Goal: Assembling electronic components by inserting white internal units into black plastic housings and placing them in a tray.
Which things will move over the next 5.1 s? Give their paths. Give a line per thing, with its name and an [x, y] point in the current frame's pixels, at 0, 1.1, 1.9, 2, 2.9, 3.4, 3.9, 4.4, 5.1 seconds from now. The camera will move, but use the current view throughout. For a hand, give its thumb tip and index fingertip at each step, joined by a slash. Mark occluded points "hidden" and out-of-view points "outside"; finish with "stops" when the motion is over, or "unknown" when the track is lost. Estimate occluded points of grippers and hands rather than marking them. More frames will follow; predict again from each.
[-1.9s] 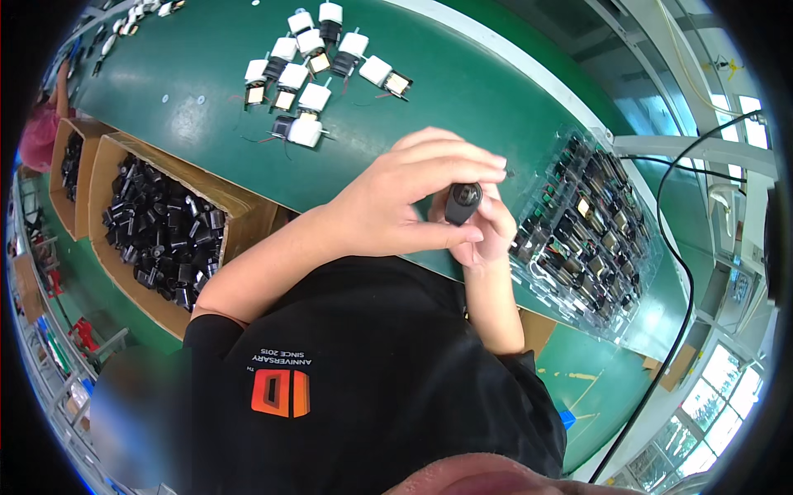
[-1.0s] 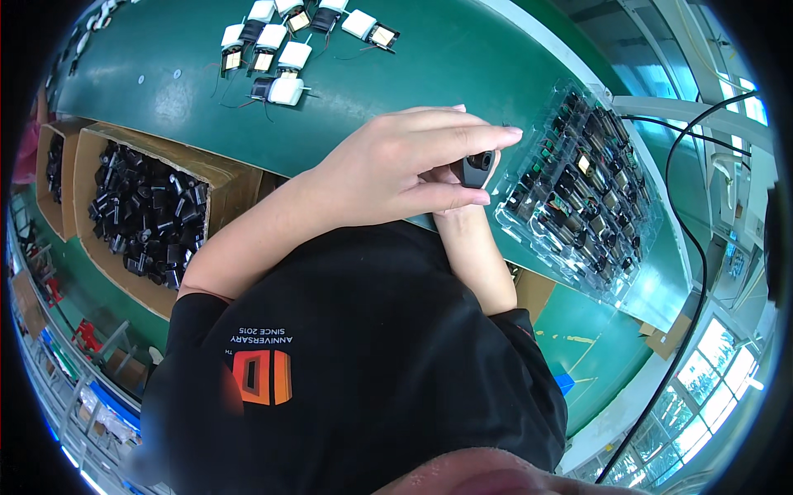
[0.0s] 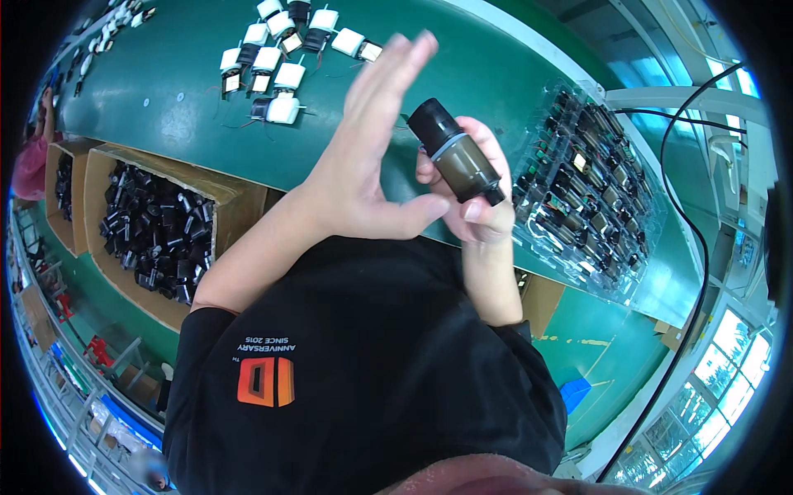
assembled black plastic housing with inner unit: [455, 152] [556, 277] outside [542, 26] hidden hidden hidden hidden hidden
black plastic housing: hidden hidden hidden hidden hidden [160, 183] [302, 128] [397, 150] [419, 166]
white internal unit with black and gold base: hidden outside outside outside outside outside [416, 93] [474, 159] [470, 166]
left hand: [446, 212]/[438, 53] [195, 188]/[190, 178] [220, 207]/[220, 193] [219, 210]/[219, 197] [177, 213]/[181, 206] [167, 215]/[149, 152] [304, 158]/[308, 98] [392, 173]/[417, 129] [422, 192]/[447, 146]
right hand: [468, 216]/[453, 115] [534, 280]/[531, 265] [541, 19]/outside [550, 48]/[551, 21] [436, 25]/[445, 13] outside [441, 149]/[440, 96] [457, 180]/[454, 143] [445, 180]/[454, 152]

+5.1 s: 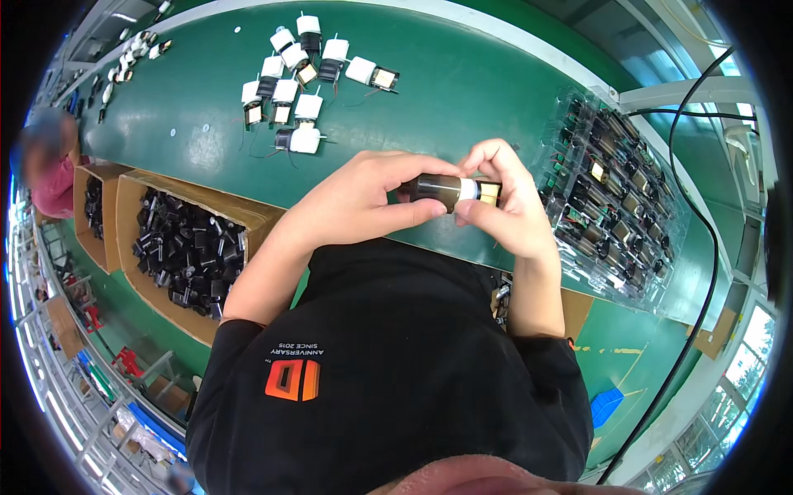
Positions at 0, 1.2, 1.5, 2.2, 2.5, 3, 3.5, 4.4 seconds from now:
black plastic housing: [434, 191] [500, 213] [484, 198] [483, 172] [510, 224] hidden hidden hidden
white internal unit with black and gold base: hidden hidden hidden hidden outside outside outside [172, 245]
left hand: [438, 216]/[459, 169] [505, 244]/[525, 181] [490, 229]/[507, 170] [479, 218]/[475, 111] [463, 254]/[473, 140] [228, 222]/[212, 206] [257, 229]/[243, 209] [242, 183]/[217, 164]
right hand: [460, 202]/[467, 174] [506, 174]/[493, 164] [514, 188]/[491, 135] [487, 215]/[471, 135] [518, 261]/[525, 199] [516, 311]/[522, 299] outside [536, 179]/[550, 136]

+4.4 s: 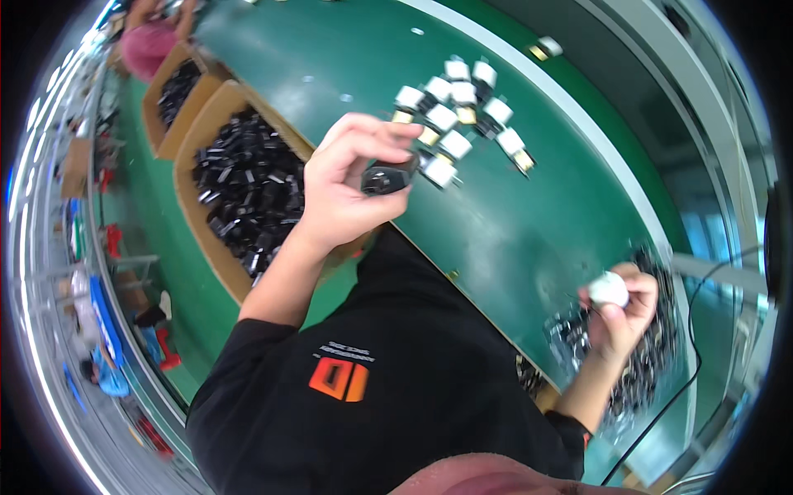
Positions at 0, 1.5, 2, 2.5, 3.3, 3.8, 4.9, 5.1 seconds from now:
black plastic housing: [388, 177] [532, 263] [535, 273] [569, 306] [560, 292] [566, 289] hidden hidden
white internal unit with black and gold base: [608, 292] [615, 298] [616, 302] hidden hidden [620, 281] hidden hidden
left hand: [399, 185]/[399, 157] [519, 275]/[545, 256] [522, 286]/[554, 266] [564, 326]/[606, 295] [552, 320]/[590, 283] [548, 304]/[605, 229] [307, 205]/[298, 180] [303, 200]/[302, 182]
right hand: [605, 305]/[625, 279] [543, 295]/[562, 280] [544, 287]/[561, 270] [572, 289]/[572, 268] [581, 301]/[573, 247] [560, 318]/[566, 255] [613, 310]/[611, 307] [653, 182]/[653, 200]

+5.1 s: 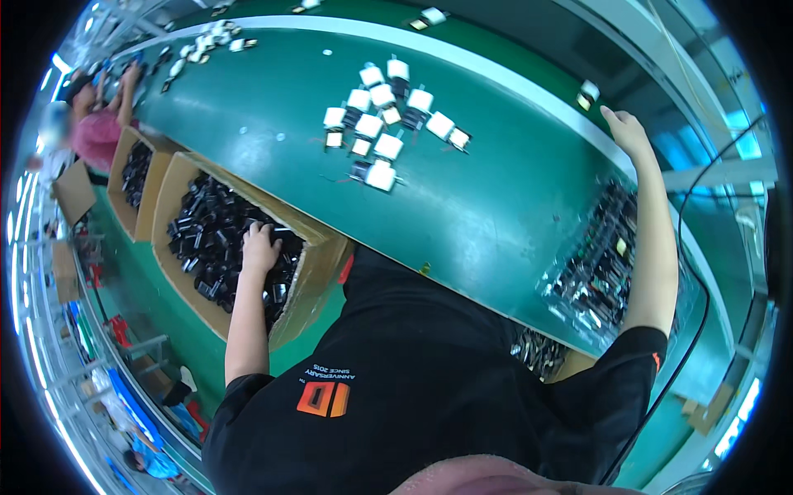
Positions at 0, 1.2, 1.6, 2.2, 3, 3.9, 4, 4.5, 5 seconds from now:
black plastic housing: hidden [452, 214] [483, 229] [497, 228] [552, 268] [534, 259] [521, 248] [542, 241] [538, 353]
white internal unit with black and gold base: [587, 94] [514, 239] [534, 243] [539, 240] hidden hidden hidden [520, 218] hidden
left hand: [274, 245]/[266, 229] [440, 237]/[461, 198] [480, 241]/[504, 216] [504, 255]/[521, 208] [538, 284]/[567, 244] [524, 281]/[552, 237] [517, 267]/[544, 223] [511, 270]/[538, 189] [393, 264]/[395, 205]
right hand: [594, 104]/[603, 122] [501, 256]/[514, 220] [514, 249]/[527, 230] [518, 247]/[528, 223] [563, 249]/[550, 226] [560, 258]/[544, 217] [546, 248]/[555, 200] [551, 270]/[524, 198] [540, 367]/[542, 316]

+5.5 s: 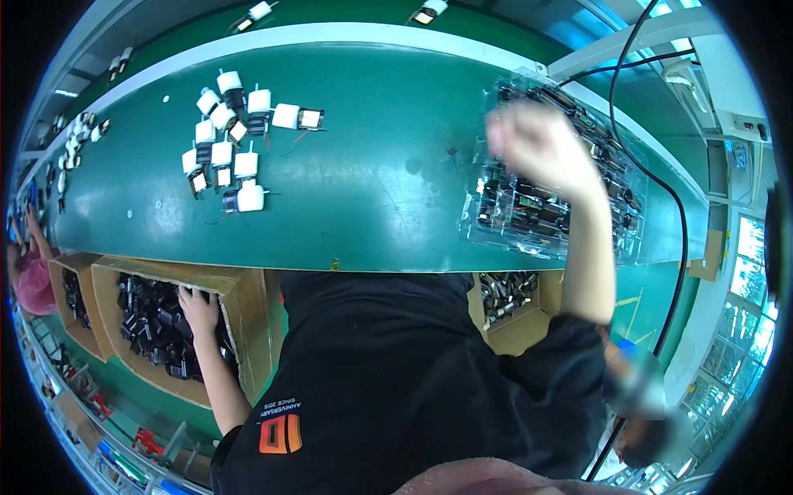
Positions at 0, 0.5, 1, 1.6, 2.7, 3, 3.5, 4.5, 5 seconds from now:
black plastic housing: hidden hidden [195, 308] [327, 221] hidden hidden hidden hidden hidden
white internal unit with black and gold base: [430, 10] [439, 1] [505, 102] [405, 243] hidden [449, 114] outside [344, 151] [390, 214]
black plastic housing: hidden hidden hidden hidden hidden hidden [158, 309] [260, 203] [333, 203]
white internal unit with black and gold base: [254, 15] [254, 15] [254, 15] [254, 15] [254, 15] [254, 15] [366, 12] [273, 93] [273, 93]
left hand: [210, 293]/[193, 279] [222, 276]/[212, 270] [216, 286]/[180, 302] [333, 241]/[318, 193] [214, 302]/[196, 291] [223, 296]/[209, 294] [169, 311]/[148, 300] [245, 214]/[256, 174] [344, 213]/[348, 173]
right hand: [495, 135]/[496, 138] [444, 9]/[455, 6] [544, 109]/[504, 71] [420, 273]/[408, 232] unknown

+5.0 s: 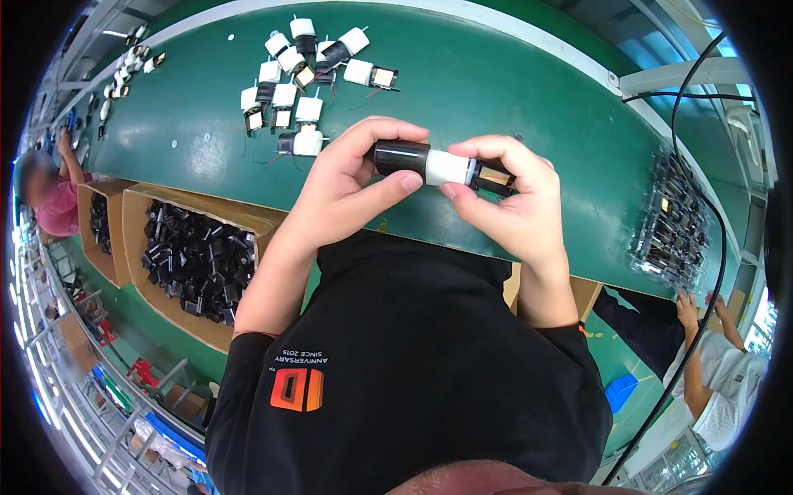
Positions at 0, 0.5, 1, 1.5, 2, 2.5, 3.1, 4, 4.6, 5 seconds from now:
white internal unit with black and gold base: [468, 172] [483, 167] hidden hidden hidden [472, 145] [500, 143] hidden hidden hidden
black plastic housing: [400, 157] [434, 161] [486, 190] [513, 198] [508, 191] [504, 170] [523, 181] [547, 292] hidden hidden
left hand: [409, 169]/[420, 131] [446, 187]/[454, 141] [496, 223]/[521, 157] [515, 222]/[530, 173] [510, 215]/[524, 166] [489, 193]/[495, 106] [519, 219]/[496, 103] [175, 217]/[177, 211] [244, 225]/[228, 216] [244, 202]/[234, 205]
right hand: [453, 188]/[461, 153] [462, 181]/[471, 149] [503, 181]/[488, 138] [503, 169]/[476, 146] [528, 178]/[486, 137] [516, 206]/[487, 124] [533, 216]/[507, 138] [545, 300]/[549, 283] outside outside

